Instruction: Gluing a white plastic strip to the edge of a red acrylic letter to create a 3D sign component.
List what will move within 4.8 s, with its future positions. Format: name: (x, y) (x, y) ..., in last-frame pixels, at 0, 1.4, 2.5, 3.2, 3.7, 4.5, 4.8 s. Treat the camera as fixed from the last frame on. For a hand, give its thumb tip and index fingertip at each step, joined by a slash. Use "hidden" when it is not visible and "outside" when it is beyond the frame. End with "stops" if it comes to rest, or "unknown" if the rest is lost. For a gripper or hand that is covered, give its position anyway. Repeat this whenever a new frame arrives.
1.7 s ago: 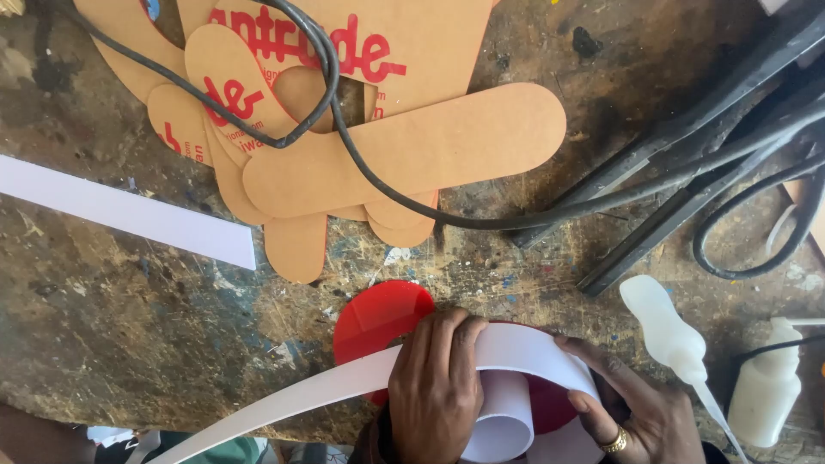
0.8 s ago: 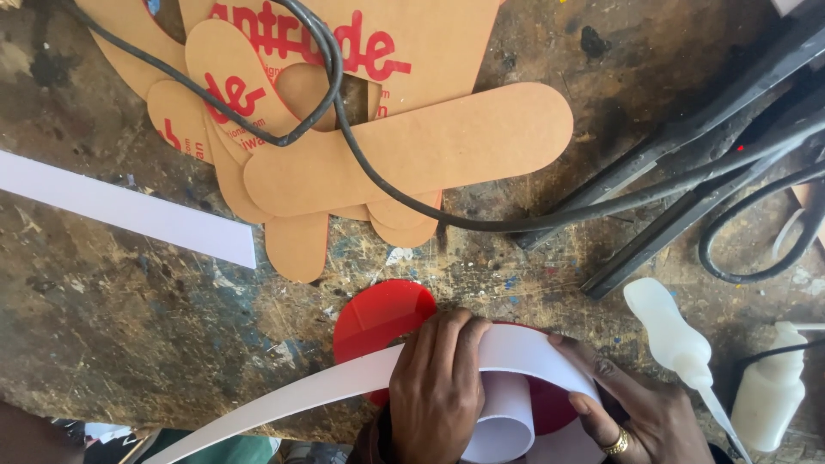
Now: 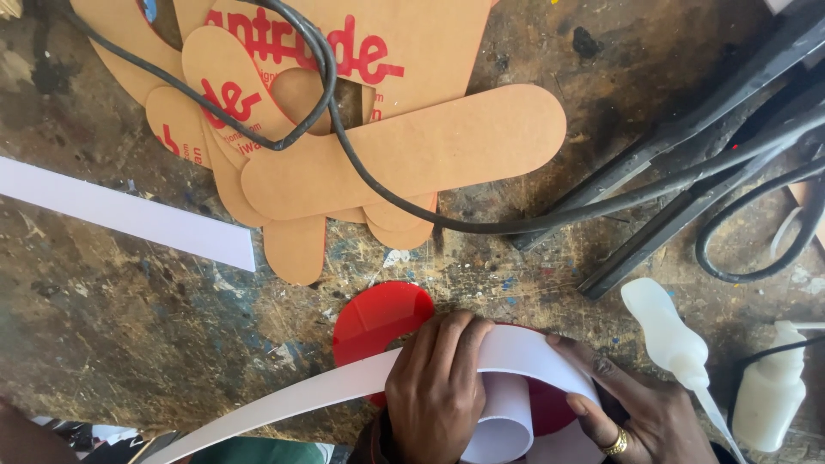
red acrylic letter: (445, 367) (481, 382) (479, 351) (481, 347) (480, 351) (476, 370) (478, 368)
long white plastic strip: (374, 374) (374, 362) (383, 327) (386, 321) (385, 323) (381, 344) (381, 344)
translucent glue squeeze bottle: (665, 334) (644, 297) (565, 431) (560, 453) outside outside outside
left hand: (462, 328)/(485, 323) (473, 322)/(476, 325) (482, 296)/(476, 298) (485, 290)/(477, 292) (483, 293)/(477, 294) (470, 309)/(475, 309) (466, 309)/(477, 305)
right hand: (572, 404)/(562, 337) (617, 331)/(664, 326) (537, 432)/(568, 417) (531, 443)/(558, 428) (552, 459)/(571, 460) (563, 456)/outside outside

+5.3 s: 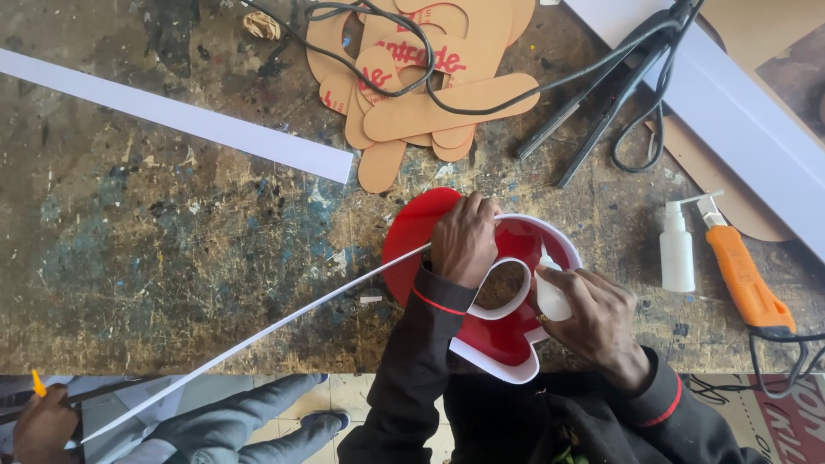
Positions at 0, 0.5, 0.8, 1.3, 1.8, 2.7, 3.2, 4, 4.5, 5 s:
translucent glue squeeze bottle: (552, 290) (539, 276) (563, 290) (636, 206) (641, 210) stops
white spray bottle with long nozzle: (677, 254) (677, 254) (677, 254) (693, 259) (711, 265) (606, 301) (604, 294) (670, 292) stops
left hand: (498, 222)/(491, 221) (498, 221)/(491, 220) (497, 222)/(491, 220) (489, 223)/(492, 214) (488, 222)/(487, 214) (487, 219)/(489, 217) (488, 218)/(490, 217) (488, 222)/(491, 219) (485, 233)/(492, 222) (488, 231)/(492, 222)
right hand: (541, 298)/(535, 268) (524, 283)/(522, 255) (543, 283)/(548, 267) (624, 220)/(667, 197) (700, 279)/(723, 250) (594, 295)/(614, 332) (598, 291)/(605, 322) (540, 246)/(550, 231) (509, 220)/(515, 216) (500, 222)/(505, 222)

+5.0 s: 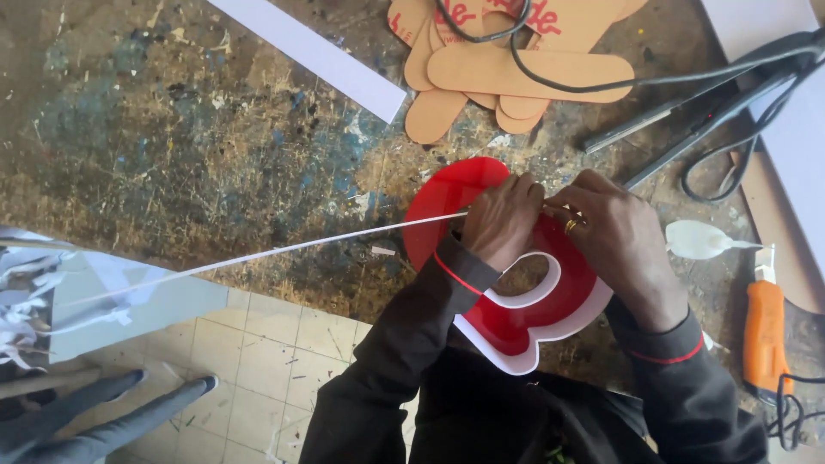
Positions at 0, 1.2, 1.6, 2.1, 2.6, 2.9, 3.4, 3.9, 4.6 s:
red acrylic letter: (509, 262) (506, 265) (511, 262) (487, 264) (487, 260) (492, 258) (503, 240) (496, 240) (500, 230)
long white plastic strip: (451, 217) (453, 221) (436, 225) (443, 224) (461, 244) (478, 236) (501, 218) (504, 225) (510, 216)
left hand: (523, 215)/(531, 207) (522, 208)/(530, 214) (496, 212)/(504, 219) (460, 237)/(433, 230) (460, 253)/(451, 247) (478, 250)/(464, 235) (487, 229)/(481, 233) (483, 230)/(483, 234) (491, 221)/(493, 227)
right hand: (549, 211)/(553, 212) (543, 267)/(550, 212) (545, 268)/(555, 214) (545, 268)/(554, 220) (546, 267)/(554, 221) (541, 264)/(552, 216) (556, 249)/(553, 208) (564, 215)/(567, 214) (561, 211)/(561, 213)

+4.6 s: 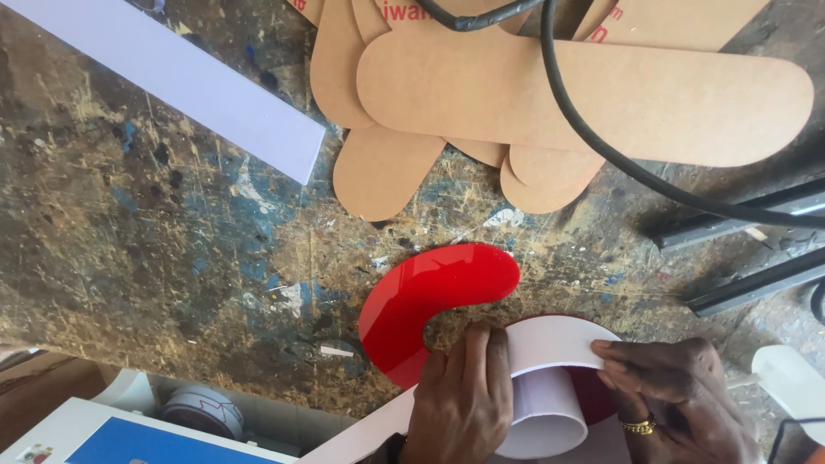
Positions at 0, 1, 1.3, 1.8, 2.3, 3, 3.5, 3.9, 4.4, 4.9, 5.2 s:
red acrylic letter: (503, 374) (522, 401) (516, 366) stops
long white plastic strip: (520, 344) (519, 360) (513, 328) stops
translucent glue squeeze bottle: (793, 384) (793, 384) (793, 384) outside (628, 433) (604, 386) (608, 385) (630, 395) (616, 396) (618, 392) (597, 393)
right hand: (605, 366)/(606, 374) (608, 385)/(614, 390) outside outside outside/(653, 439) (585, 428)/(621, 387) (589, 432)/(629, 394) (600, 423)/(648, 411) (590, 433)/(635, 420) (591, 433)/(638, 418) (568, 444)/(610, 420)

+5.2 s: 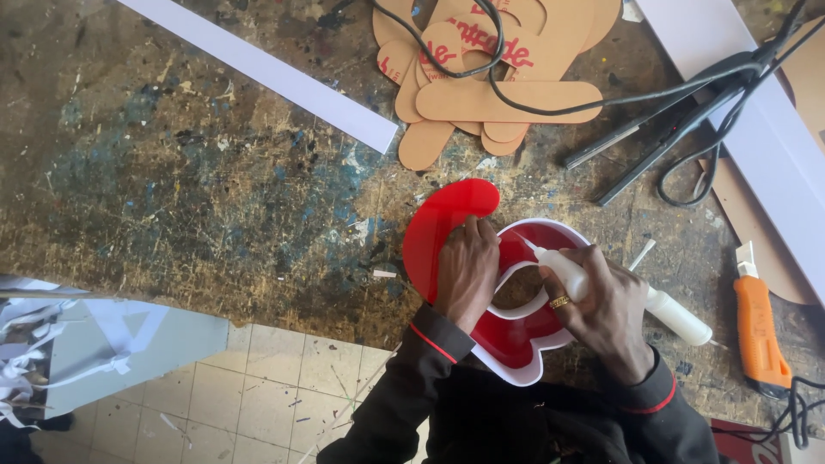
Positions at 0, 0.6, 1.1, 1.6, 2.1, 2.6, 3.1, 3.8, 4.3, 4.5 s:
red acrylic letter: (507, 256) (506, 257) (506, 256) (509, 255) (508, 257) (523, 260) (539, 249) (531, 244) (531, 240) (528, 238)
long white plastic strip: (503, 229) (502, 230) (503, 229) (503, 228) (502, 230) (524, 227) (443, 250) (455, 243) (456, 241) (445, 243)
translucent glue squeeze bottle: (563, 272) (579, 273) (623, 295) (702, 226) (683, 220) stops
left hand: (497, 242)/(483, 244) (497, 243)/(484, 245) (492, 235)/(484, 244) (490, 233)/(485, 238) (493, 235)/(485, 237) (513, 227)/(509, 232) (536, 216)/(528, 213) (523, 216)/(527, 216) (529, 213)/(526, 216) (512, 224)/(513, 224)
right hand: (541, 276)/(564, 256) (555, 274)/(583, 260) (605, 292)/(634, 280) (694, 238)/(740, 217) (582, 349)/(577, 327) (533, 367)/(528, 358) (512, 368)/(507, 339) (558, 208)/(556, 210) (568, 211)/(550, 208) (568, 215)/(554, 213)

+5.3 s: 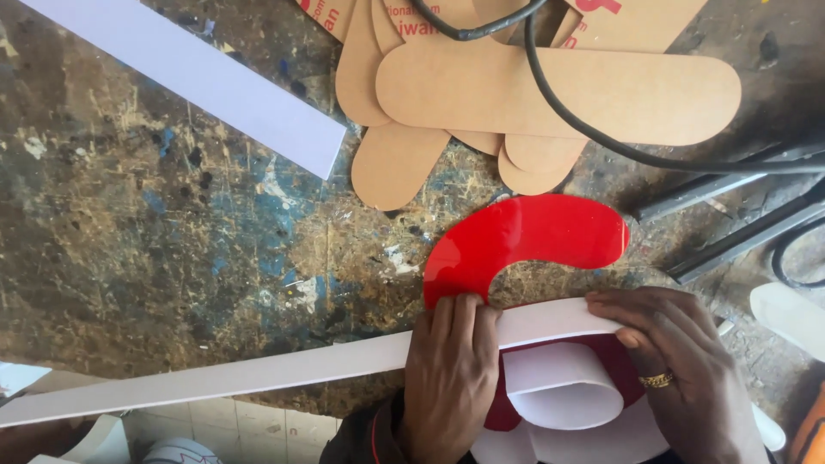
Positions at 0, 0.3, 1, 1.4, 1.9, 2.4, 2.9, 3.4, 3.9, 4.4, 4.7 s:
red acrylic letter: (522, 342) (521, 338) (517, 337) (517, 340) (512, 342) (511, 345) (510, 344) (517, 347) (530, 355) (537, 325) (531, 323)
long white plastic strip: (397, 352) (397, 349) (393, 343) (393, 342) (395, 347) (388, 346) (389, 345) (390, 358) (390, 365) (386, 343) (381, 342)
translucent glue squeeze bottle: (793, 318) (793, 318) (793, 318) (793, 318) (793, 318) (793, 318) (793, 318) (793, 318) (793, 318) (805, 323) (745, 428)
left hand: (496, 309)/(486, 328) (490, 306)/(484, 321) (486, 306)/(496, 310) (492, 303)/(503, 310) (488, 306)/(488, 313) (487, 305)/(487, 309) (478, 307)/(485, 308) (477, 315)/(481, 324) (488, 315)/(489, 311) (487, 310)/(485, 302) (485, 310)/(482, 302)
right hand: (624, 334)/(592, 307) (624, 327)/(588, 308) (615, 330)/(587, 312) (601, 339)/(577, 308) (596, 337)/(575, 310) (602, 338)/(577, 308) (599, 337)/(577, 308) (594, 340)/(578, 309) (612, 353)/(581, 313) (753, 317)/outside (697, 439)/(764, 403)

